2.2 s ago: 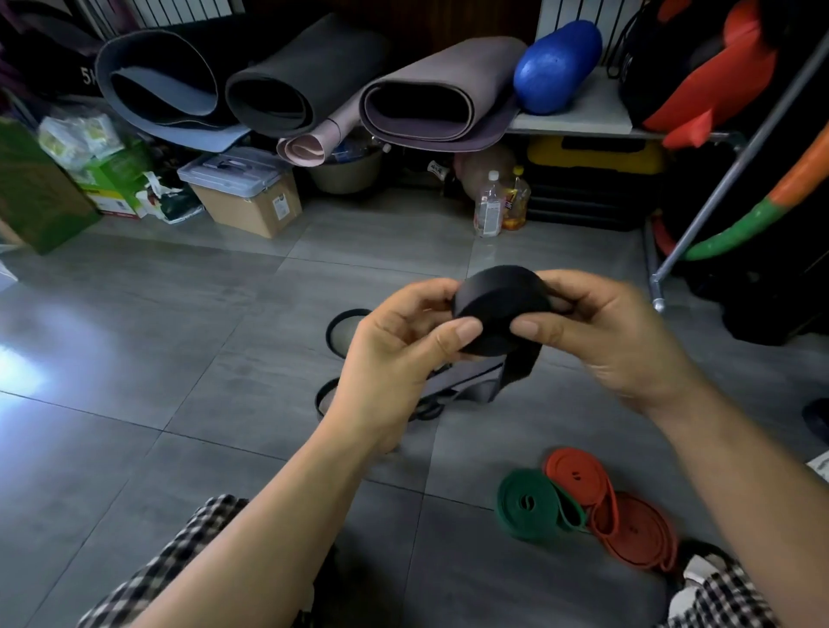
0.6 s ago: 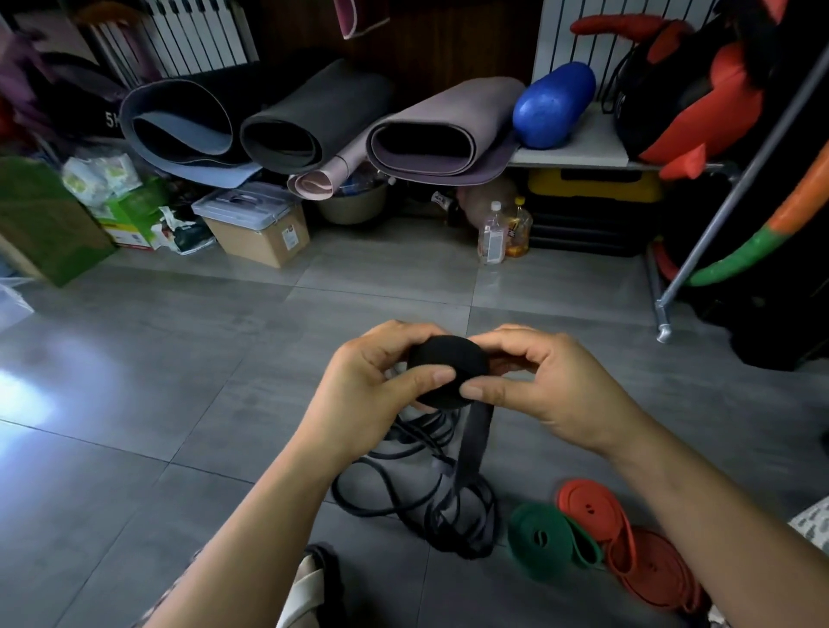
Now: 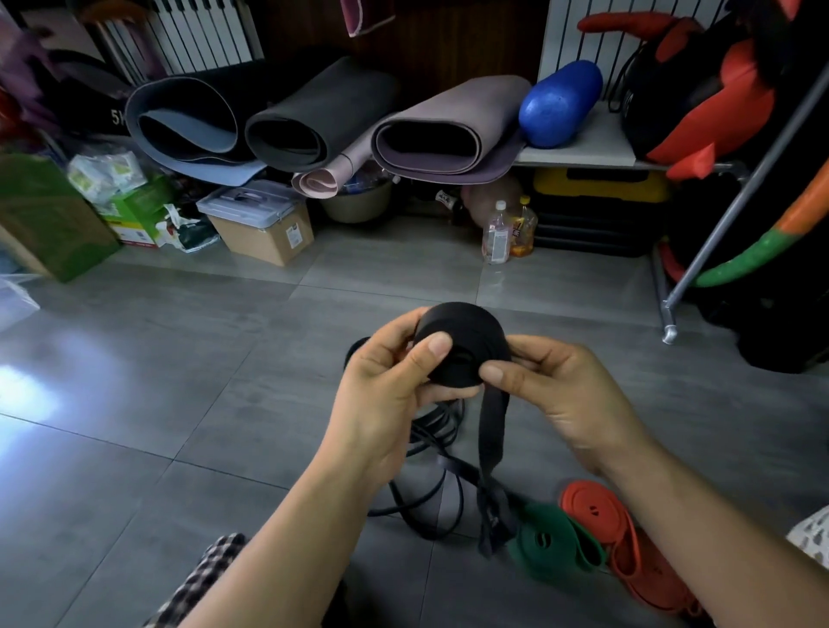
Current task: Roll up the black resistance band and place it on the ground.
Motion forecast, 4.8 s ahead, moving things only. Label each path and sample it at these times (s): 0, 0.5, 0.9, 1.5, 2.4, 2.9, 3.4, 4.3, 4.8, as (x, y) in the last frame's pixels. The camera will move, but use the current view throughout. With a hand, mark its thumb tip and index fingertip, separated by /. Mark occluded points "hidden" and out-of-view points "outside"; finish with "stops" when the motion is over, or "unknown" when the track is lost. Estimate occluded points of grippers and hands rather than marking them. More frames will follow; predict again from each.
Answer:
black resistance band with white logo: (460, 346) (474, 392) (482, 352) (475, 358) (471, 386) (473, 390) (484, 385) (488, 365) (467, 402)
left hand: (449, 341)/(462, 318) (459, 387)/(477, 361) (454, 365)/(459, 334) (445, 361)/(457, 330) (471, 384)/(485, 354) (475, 385)/(490, 352) (476, 370)/(492, 336) (473, 346)/(478, 332) (467, 385)/(473, 362)
right hand: (485, 375)/(464, 344) (477, 399)/(462, 370) (505, 368)/(482, 329) (503, 373)/(480, 334) (485, 400)/(467, 357) (479, 394)/(463, 364) (509, 386)/(484, 346) (530, 363)/(505, 336) (509, 422)/(483, 381)

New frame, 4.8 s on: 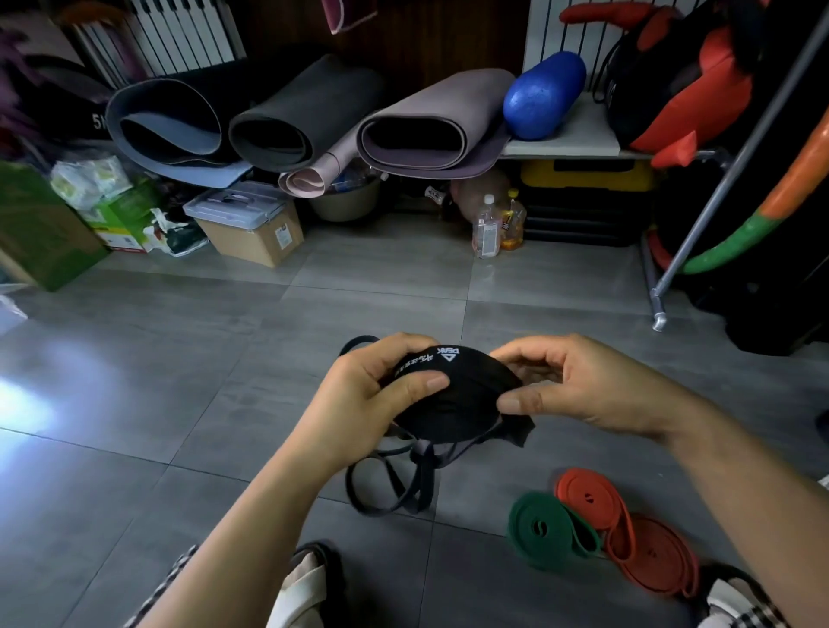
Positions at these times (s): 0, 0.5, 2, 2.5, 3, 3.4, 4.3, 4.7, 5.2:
black resistance band with white logo: (451, 394) (434, 377) (149, 364) (136, 423) (136, 453) (75, 380) (337, 427) (441, 411) (478, 363)
black resistance band: (389, 469) (389, 469) (366, 436) (266, 450) (357, 426) (371, 438) (426, 451) stops
left hand: (449, 377)/(456, 353) (432, 360)/(438, 341) (80, 365)/(114, 336) (119, 393)/(120, 378) (126, 422)/(120, 413) outside/(40, 334) (347, 407)/(351, 389) (442, 391)/(456, 366) (450, 341)/(461, 324)
right hand: (492, 411)/(468, 372) (463, 397)/(455, 360) (299, 525)/(340, 509) (327, 419)/(328, 428) (461, 132)/(476, 158) (316, 531)/(350, 470) (389, 445)/(403, 415) (474, 431)/(468, 399) (523, 372)/(508, 342)

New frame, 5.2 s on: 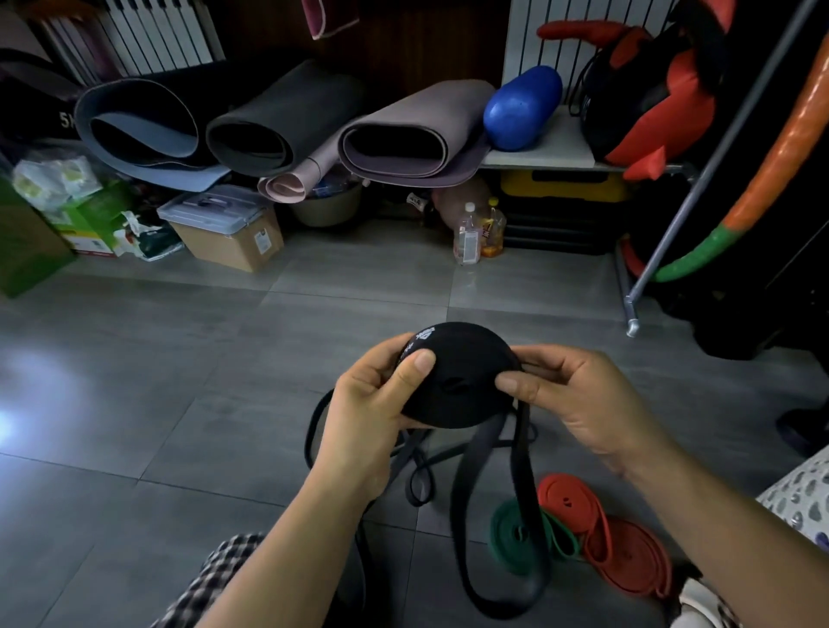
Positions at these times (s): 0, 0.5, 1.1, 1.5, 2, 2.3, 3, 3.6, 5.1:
black resistance band with white logo: (457, 375) (486, 387) (485, 406) (468, 427) (458, 400) (449, 465) (352, 403) (397, 444) (461, 456)
left hand: (430, 354)/(441, 335) (453, 383)/(460, 358) (461, 388)/(448, 339) (465, 371)/(472, 361) (435, 355)/(429, 341) (485, 409)/(495, 394) (349, 336)/(355, 331) (433, 402)/(436, 366) (435, 397)/(445, 415)
right hand: (501, 383)/(487, 354) (513, 384)/(504, 367) (502, 397)/(490, 383) (491, 404)/(470, 386) (495, 402)/(478, 405) (471, 440)/(460, 429) (524, 450)/(536, 438) (514, 421)/(501, 380) (494, 416)/(469, 419)

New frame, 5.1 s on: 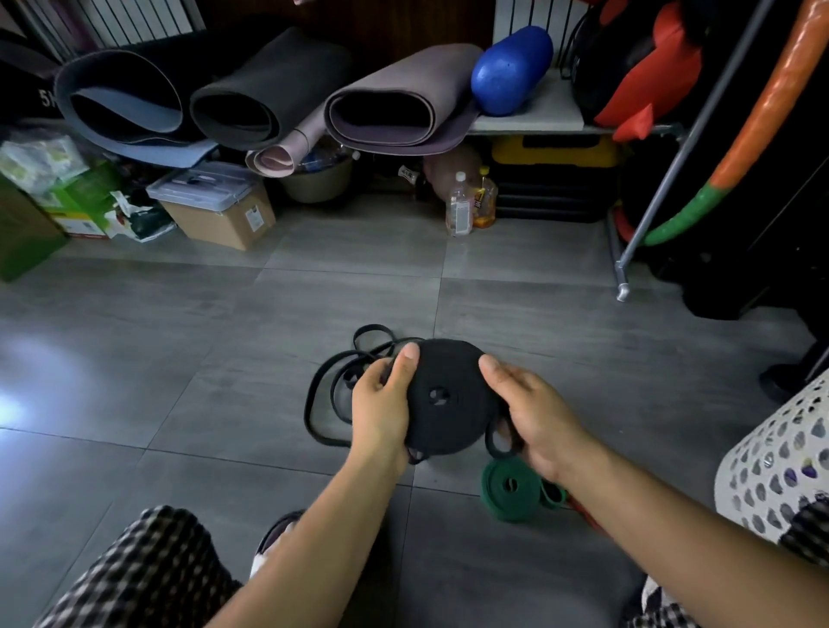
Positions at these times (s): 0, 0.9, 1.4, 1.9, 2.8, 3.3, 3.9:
black resistance band with white logo: (443, 396) (465, 526) (466, 528) stops
black resistance band: (343, 386) (343, 386) (343, 386) (390, 346) (337, 379) (339, 338) (351, 325)
left hand: (419, 343)/(429, 361) (433, 518)/(431, 527) (444, 527)/(432, 521) (420, 441)/(414, 443) (361, 354)/(377, 345) (361, 330)/(362, 336) (361, 323)/(380, 311)
right hand: (475, 359)/(451, 364) (491, 526)/(502, 529) (487, 531)/(506, 535) (469, 503)/(477, 491) (372, 387)/(376, 362) (371, 353)/(362, 321) (375, 339)/(370, 317)

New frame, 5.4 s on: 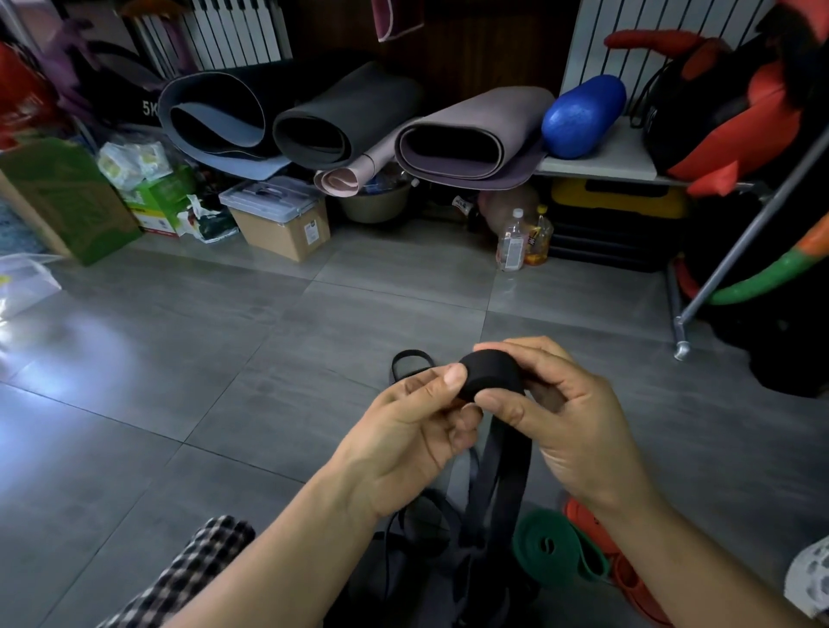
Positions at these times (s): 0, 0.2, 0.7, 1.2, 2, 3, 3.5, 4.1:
black resistance band: (491, 375) (502, 377) (478, 369) (486, 357) (488, 348) (487, 365) (489, 360) (483, 346)
left hand: (482, 370)/(484, 380) (491, 371)/(487, 378) (468, 357)/(491, 367) (475, 369)/(471, 344) (472, 353)/(461, 330) (499, 371)/(509, 343) (494, 362)/(493, 341) (486, 353)/(484, 329)
right hand: (477, 397)/(468, 348) (478, 391)/(474, 360) (467, 393)/(468, 346) (476, 383)/(477, 350) (485, 369)/(480, 328) (485, 382)/(479, 347) (542, 372)/(516, 316) (526, 384)/(497, 336)

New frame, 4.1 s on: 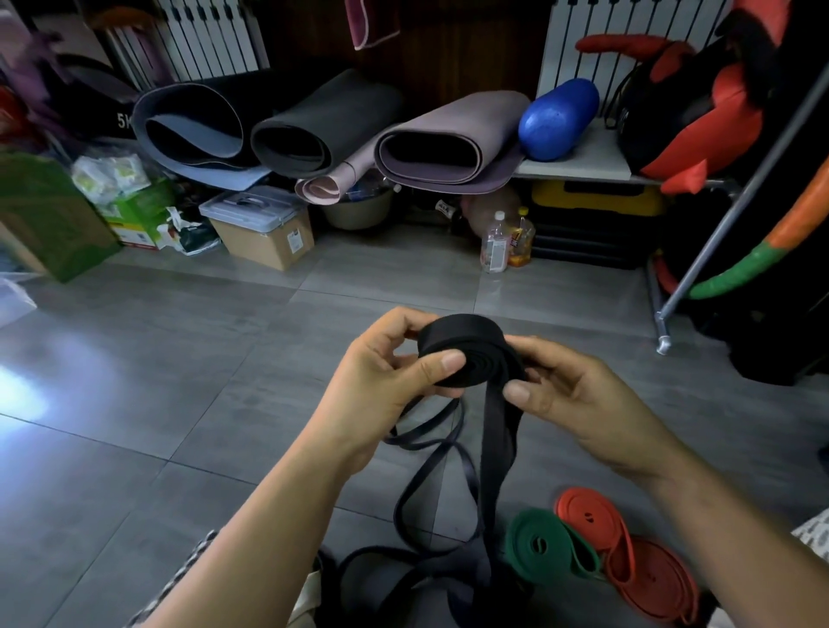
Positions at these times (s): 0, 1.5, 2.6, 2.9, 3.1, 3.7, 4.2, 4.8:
black resistance band: (462, 351) (477, 384) (482, 372) (503, 318) (520, 336) (500, 330) (483, 336) (471, 332)
left hand: (461, 360)/(459, 335) (472, 383)/(480, 356) (462, 378)/(473, 331) (486, 338)/(481, 307) (508, 362)/(508, 314) (477, 345)/(480, 310) (463, 342)/(453, 330) (445, 344)/(455, 322)
right hand: (500, 389)/(472, 341) (496, 406)/(477, 330) (489, 377)/(475, 351) (531, 341)/(509, 291) (523, 341)/(510, 296) (531, 340)/(514, 309) (510, 350)/(492, 313) (500, 351)/(480, 318)

